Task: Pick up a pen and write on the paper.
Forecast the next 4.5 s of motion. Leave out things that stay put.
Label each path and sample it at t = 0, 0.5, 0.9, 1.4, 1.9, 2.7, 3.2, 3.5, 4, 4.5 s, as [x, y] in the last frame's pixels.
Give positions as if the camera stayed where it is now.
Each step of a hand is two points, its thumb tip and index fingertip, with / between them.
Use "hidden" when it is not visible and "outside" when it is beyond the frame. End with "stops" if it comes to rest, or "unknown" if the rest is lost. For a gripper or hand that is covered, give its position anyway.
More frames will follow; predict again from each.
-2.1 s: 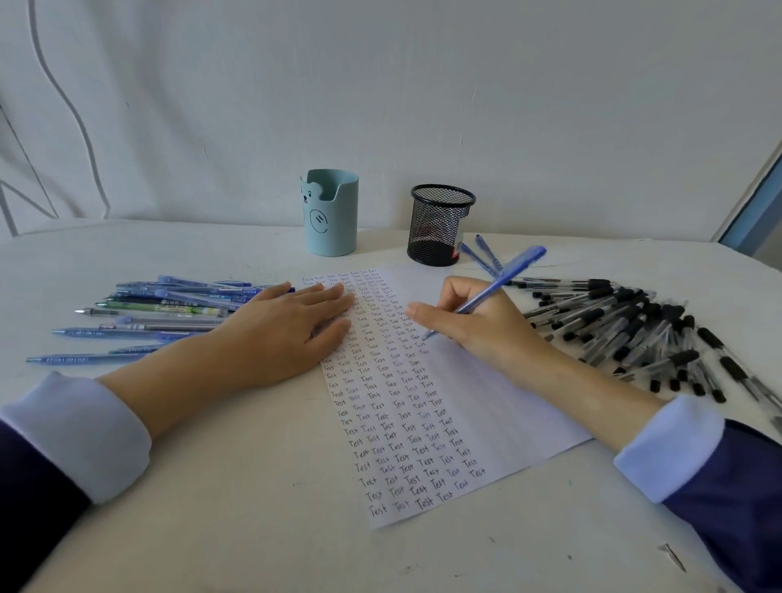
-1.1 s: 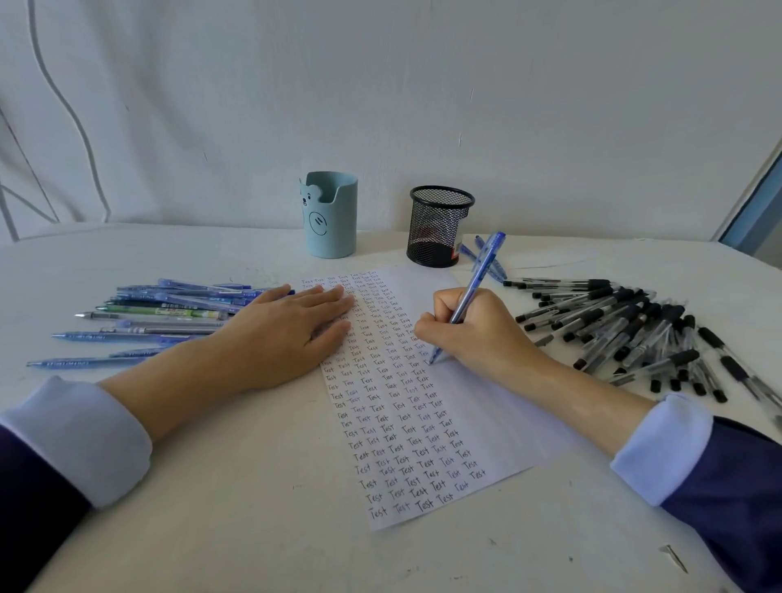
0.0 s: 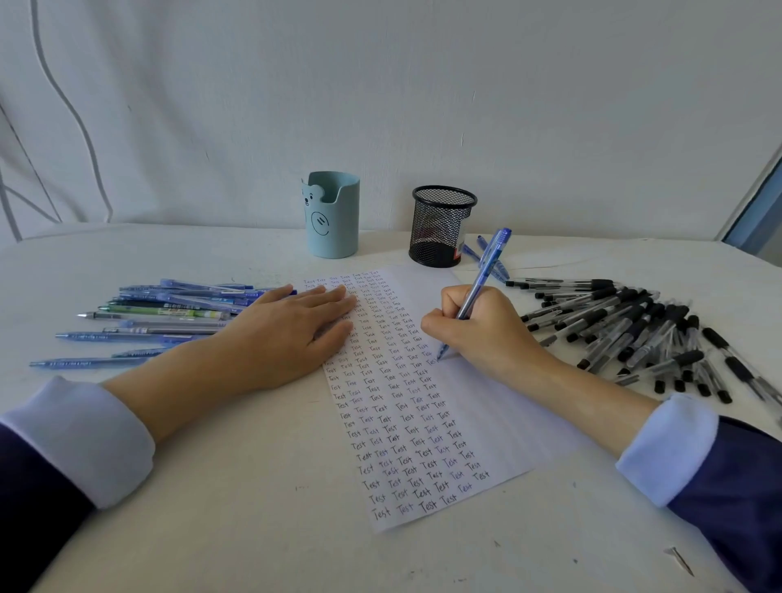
blue retractable pen: [477, 290] [454, 294] [474, 262] [528, 238] [495, 263] stops
blue retractable pen: hidden hidden hidden hidden hidden hidden [233, 305] [238, 306] [394, 332] [427, 323]
left hand: [350, 323]/[365, 290] [350, 323]/[365, 290] [348, 324]/[364, 290] [353, 325]/[364, 290] [347, 323]/[364, 289] [348, 324]/[362, 290] [261, 281]/[269, 283] [254, 299]/[258, 294] [387, 339]/[399, 303] [367, 334]/[373, 298]
right hand: [427, 319]/[467, 330] [437, 269]/[437, 299] [461, 236]/[456, 244] [515, 232]/[514, 240] [479, 239]/[498, 245] [491, 242]/[503, 244] [431, 289]/[434, 289] [435, 295]/[438, 292] [426, 288]/[429, 287] [424, 315]/[408, 318]

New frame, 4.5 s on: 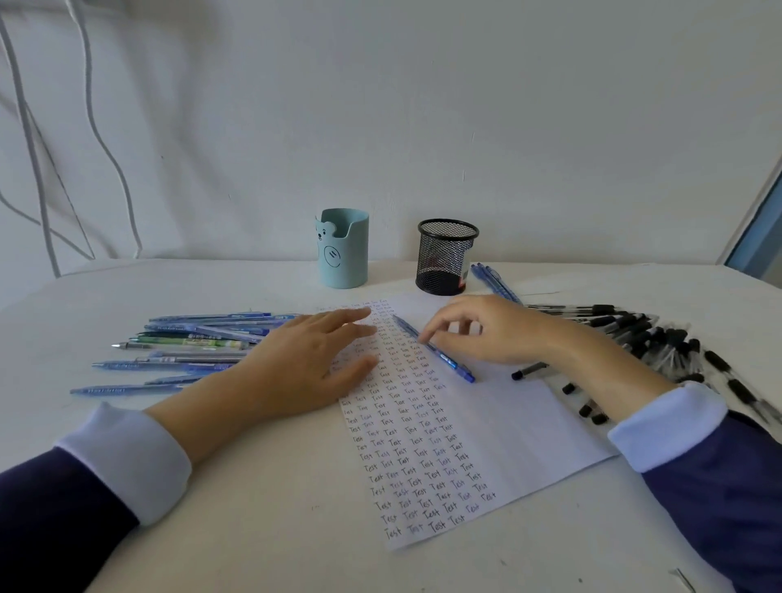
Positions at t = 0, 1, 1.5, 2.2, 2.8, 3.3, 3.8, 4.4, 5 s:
blue retractable pen: [434, 348] [462, 280] [462, 311] [463, 320] [463, 319] [465, 317] [469, 312] [450, 330] [467, 268]
left hand: [377, 359]/[382, 325] [365, 356]/[358, 318] [360, 352]/[359, 313] stops
right hand: [431, 341]/[415, 344] [444, 241]/[415, 266] [426, 305]/[402, 304] [410, 347]/[440, 366] [415, 350]/[445, 365] [419, 349]/[448, 363] [419, 336]/[447, 359] [438, 302]/[417, 304] [466, 264]/[436, 253]

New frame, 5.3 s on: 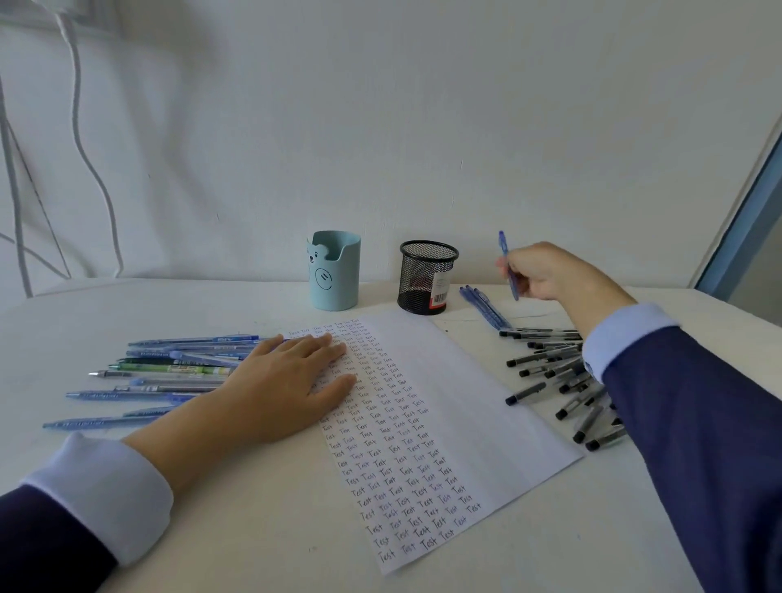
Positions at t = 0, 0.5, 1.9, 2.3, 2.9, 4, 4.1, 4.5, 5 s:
blue retractable pen: [508, 265] [498, 308] stops
blue retractable pen: hidden hidden [332, 352] [356, 360] [476, 320] [480, 365] [471, 348] stops
left hand: [354, 377]/[354, 332] [354, 378]/[353, 334] [359, 351]/[365, 340] [333, 351]/[323, 319] [305, 341]/[306, 327] [351, 383]/[357, 342] stops
right hand: [512, 276]/[502, 273] [498, 295]/[507, 307] [420, 344]/[416, 348] [385, 367]/[392, 362] [477, 254]/[436, 276] [401, 381]/[421, 385] [401, 376]/[439, 393] [408, 382]/[443, 402] [416, 384]/[449, 395]

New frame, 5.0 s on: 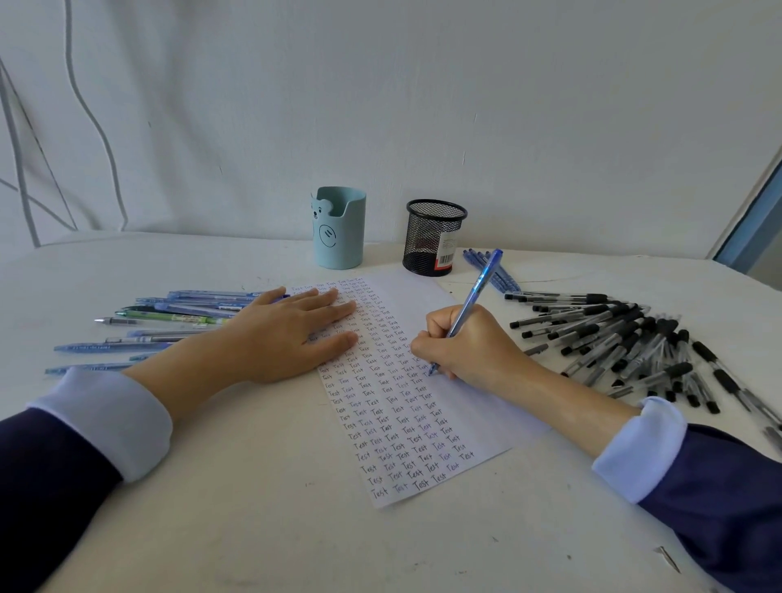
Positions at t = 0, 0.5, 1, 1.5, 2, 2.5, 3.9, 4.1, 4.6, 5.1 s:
blue retractable pen: [468, 308] [468, 308] [470, 307] [456, 310] [457, 306] [478, 298] [502, 267] stops
blue retractable pen: hidden hidden hidden hidden hidden hidden hidden hidden [231, 304] [345, 324]
left hand: [352, 336]/[360, 298] [352, 336]/[360, 299] [351, 336]/[359, 299] [350, 336]/[360, 299] [352, 336]/[361, 299] [351, 336]/[361, 299] [350, 336]/[360, 299] [351, 336]/[360, 299] [254, 279]/[262, 279] [362, 322]/[371, 297]
right hand: [417, 341]/[450, 351] [419, 341]/[454, 351] [423, 338]/[451, 352] [443, 279]/[418, 286] [454, 265]/[425, 294] [462, 292]/[455, 300] [487, 271]/[504, 283] [482, 271]/[496, 282] [418, 297]/[429, 308] [422, 292]/[432, 303]

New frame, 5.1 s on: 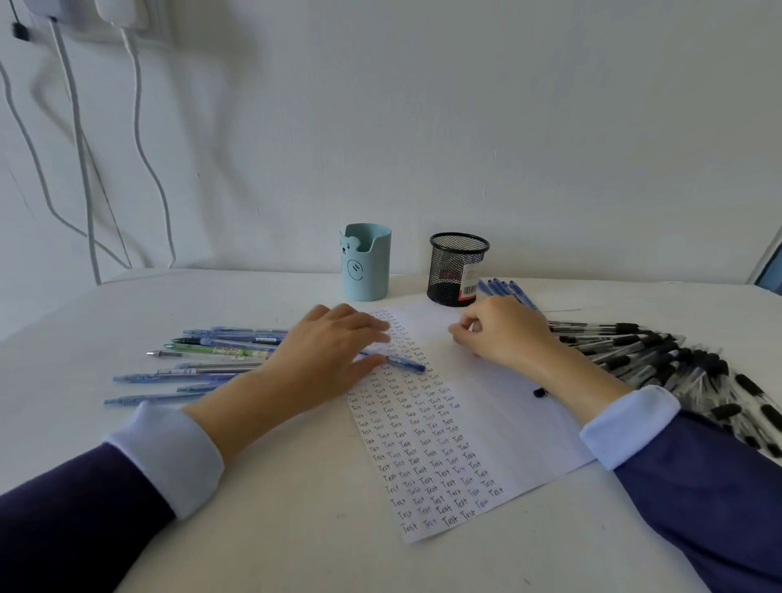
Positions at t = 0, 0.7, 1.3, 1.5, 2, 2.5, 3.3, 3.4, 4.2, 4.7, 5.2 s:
blue retractable pen: [373, 356] [484, 302] [489, 311] [476, 342] [521, 361] [501, 349] [504, 347] [503, 347] [524, 332] [488, 342] [524, 295]
left hand: [388, 354]/[397, 329] [378, 373]/[359, 319] [378, 374]/[355, 322] stops
right hand: [446, 323]/[457, 334] [497, 243]/[468, 248] [494, 256]/[431, 287] [488, 277]/[426, 342] [437, 360]/[453, 368] [441, 374]/[469, 394] [445, 375]/[474, 393] [445, 375]/[474, 393] [464, 340]/[473, 373] [472, 309]/[456, 320] [523, 295]/[534, 298]

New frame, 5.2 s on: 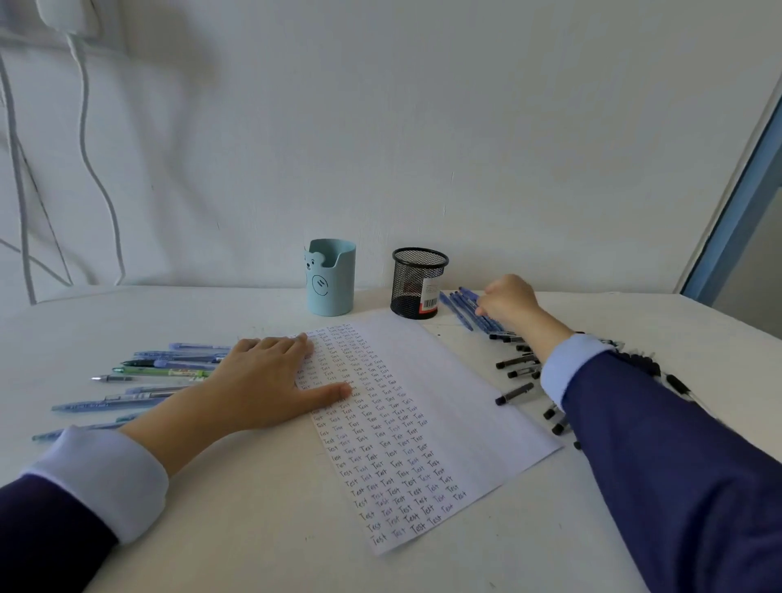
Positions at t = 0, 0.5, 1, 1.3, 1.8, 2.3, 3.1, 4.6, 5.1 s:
light blue stick pen: hidden hidden [233, 351] [236, 350] [293, 369] [365, 355] [397, 379] [459, 368] [462, 368]
translucent blue pen cap: hidden hidden [273, 352] [277, 348] [337, 372] [408, 353] [344, 403] stops
left hand: [346, 389]/[315, 335] [345, 386]/[316, 334] [259, 342]/[259, 341] [257, 338]/[264, 339] [334, 365]/[347, 357] [310, 340]/[325, 332] [320, 363]/[323, 337] [334, 374]/[335, 339] [335, 374]/[335, 339]
right hand: [483, 307]/[493, 310] [463, 293]/[472, 303] [414, 347]/[426, 351] [418, 347]/[431, 352] [417, 349]/[427, 354] [383, 357]/[390, 354] [358, 392]/[343, 362] [408, 391]/[436, 409] [410, 391]/[435, 408]

